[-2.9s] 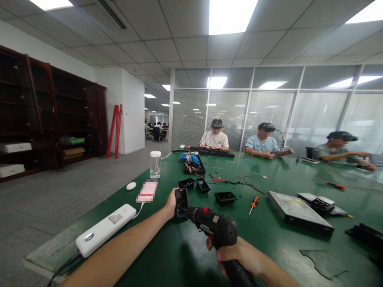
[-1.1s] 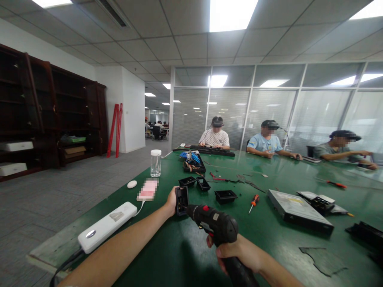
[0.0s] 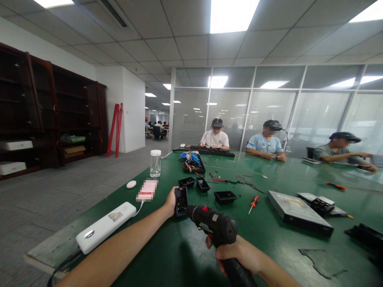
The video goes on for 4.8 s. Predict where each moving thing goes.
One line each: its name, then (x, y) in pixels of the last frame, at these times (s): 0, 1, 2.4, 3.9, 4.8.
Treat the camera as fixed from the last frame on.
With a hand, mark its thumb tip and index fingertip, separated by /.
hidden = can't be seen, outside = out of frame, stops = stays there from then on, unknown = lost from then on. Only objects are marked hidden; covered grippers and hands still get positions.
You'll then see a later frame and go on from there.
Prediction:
black cordless drill: (221, 229) (220, 228) (222, 228) (223, 228) (253, 229)
right hand: (219, 258)/(210, 248) (220, 259)/(210, 250) (220, 258)/(212, 250) (220, 256)/(211, 249) (253, 247)/(236, 244)

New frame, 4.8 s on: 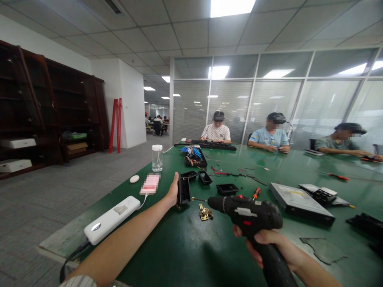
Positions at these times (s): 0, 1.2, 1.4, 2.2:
black cordless drill: (256, 221) (259, 228) (269, 225) (269, 225)
left hand: (179, 176)/(186, 183) (200, 201)/(200, 204) (198, 198)/(198, 201) (188, 198)/(188, 195)
right hand: (256, 238)/(239, 234) (260, 241)/(239, 237) (272, 237)/(250, 225) (272, 236)/(249, 218)

